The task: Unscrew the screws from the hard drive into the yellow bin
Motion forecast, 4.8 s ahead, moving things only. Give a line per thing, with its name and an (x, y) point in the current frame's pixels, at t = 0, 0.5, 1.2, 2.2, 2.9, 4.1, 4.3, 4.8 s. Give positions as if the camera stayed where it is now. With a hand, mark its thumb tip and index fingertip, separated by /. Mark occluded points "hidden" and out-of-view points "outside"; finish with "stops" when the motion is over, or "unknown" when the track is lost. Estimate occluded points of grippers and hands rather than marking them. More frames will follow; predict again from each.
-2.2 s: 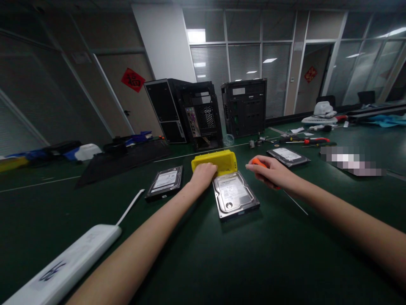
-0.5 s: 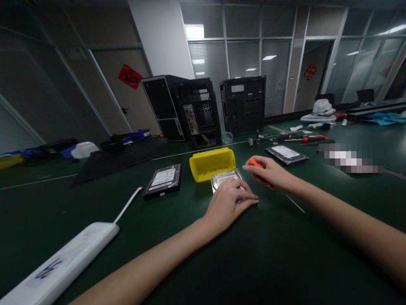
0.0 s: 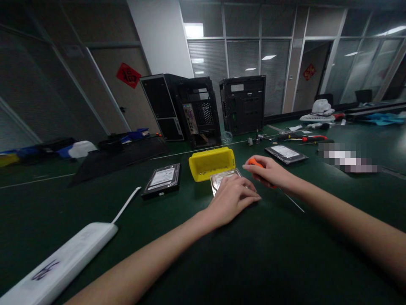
orange and black screwdriver: (266, 175) (266, 174) (274, 157) (254, 163) stops
left hand: (259, 199)/(264, 199) (259, 200)/(262, 197) (260, 207)/(262, 201) (262, 206)/(260, 202) (263, 198)/(262, 201) (261, 203)/(263, 202) stops
right hand: (246, 168)/(246, 170) (246, 167)/(246, 169) (274, 131)/(272, 138) (247, 148)/(246, 142) (249, 145)/(248, 141) (248, 148)/(241, 136) (250, 145)/(238, 141) (246, 151)/(246, 146)

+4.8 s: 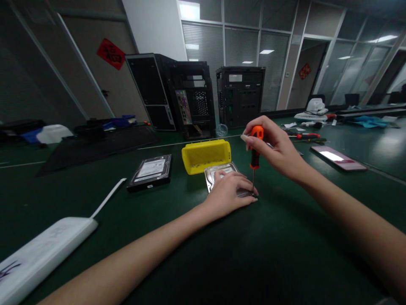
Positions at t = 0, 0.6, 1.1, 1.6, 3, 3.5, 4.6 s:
right hand: (248, 142)/(247, 137) (257, 129)/(243, 128) (250, 137)/(239, 134) (252, 140)/(238, 135) (253, 128)/(241, 132) (260, 126)/(254, 131) (247, 136)/(244, 139)

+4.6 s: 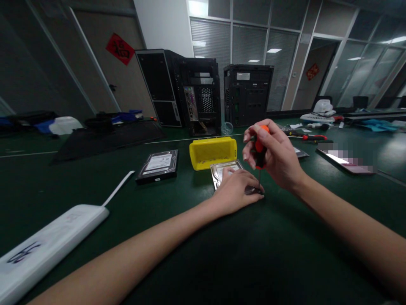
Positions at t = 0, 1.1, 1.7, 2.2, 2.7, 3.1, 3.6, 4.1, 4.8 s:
orange and black screwdriver: (260, 158) (266, 155) (266, 154) (267, 154) (265, 154) (273, 156) (268, 153) stops
right hand: (260, 131)/(256, 134) (283, 111)/(258, 131) (274, 119)/(264, 131) (278, 113)/(263, 130) (278, 114)/(259, 129) (273, 123)/(272, 127) (267, 130)/(272, 128) (275, 118)/(261, 127) (272, 119)/(262, 130)

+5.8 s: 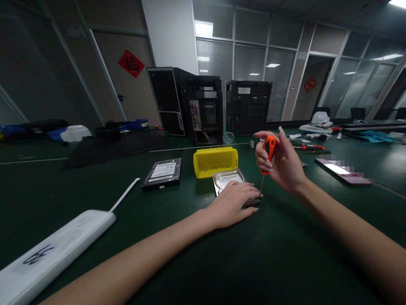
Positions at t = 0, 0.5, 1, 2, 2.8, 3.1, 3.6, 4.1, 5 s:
orange and black screwdriver: (266, 163) (266, 163) (266, 162) (267, 163) (275, 159) (272, 163) (276, 160) (275, 160) (271, 164)
left hand: (259, 210)/(267, 200) (257, 211)/(266, 202) (258, 211)/(265, 203) (258, 207)/(267, 201) (263, 205)/(264, 201) (263, 203)/(266, 202) (261, 202)/(264, 204) (225, 169)/(228, 169) (207, 169)/(205, 172)
right hand: (277, 132)/(260, 139) (264, 142)/(267, 147) (283, 133)/(266, 148) (288, 132)/(265, 145) (296, 129)/(278, 141) (288, 134)/(272, 145) (290, 134)/(276, 143) (290, 133)/(275, 143) (275, 140)/(267, 150)

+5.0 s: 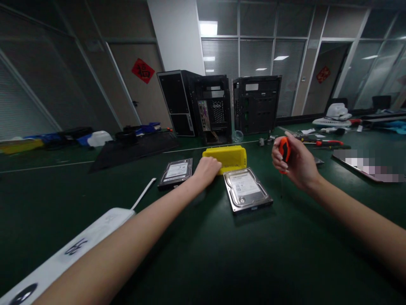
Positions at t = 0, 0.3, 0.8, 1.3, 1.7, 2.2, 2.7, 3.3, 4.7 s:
left hand: (217, 167)/(216, 170) (218, 166)/(217, 167) (220, 166)/(220, 168) (216, 164)/(220, 157) (212, 151)/(211, 142) (217, 148)/(214, 141) (236, 159)/(234, 148) (274, 195)/(278, 187) (273, 205)/(277, 195)
right hand: (288, 136)/(279, 146) (286, 136)/(276, 148) (285, 136)/(274, 149) (286, 136)/(273, 150) (285, 136)/(273, 150) (280, 139)/(269, 151) (279, 139)/(269, 150) (281, 136)/(270, 147) (284, 135)/(273, 146)

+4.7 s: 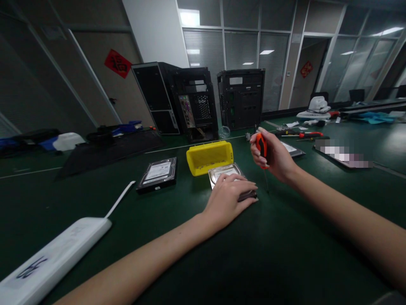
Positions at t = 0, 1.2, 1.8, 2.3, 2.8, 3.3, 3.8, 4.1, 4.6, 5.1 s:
left hand: (257, 201)/(260, 190) (258, 204)/(260, 196) (256, 205)/(263, 201) (257, 200)/(260, 201) (261, 201)/(258, 204) (262, 201)/(262, 206) (254, 186)/(259, 186) (258, 191)/(262, 192) (259, 193)/(262, 193) (253, 202)/(261, 191)

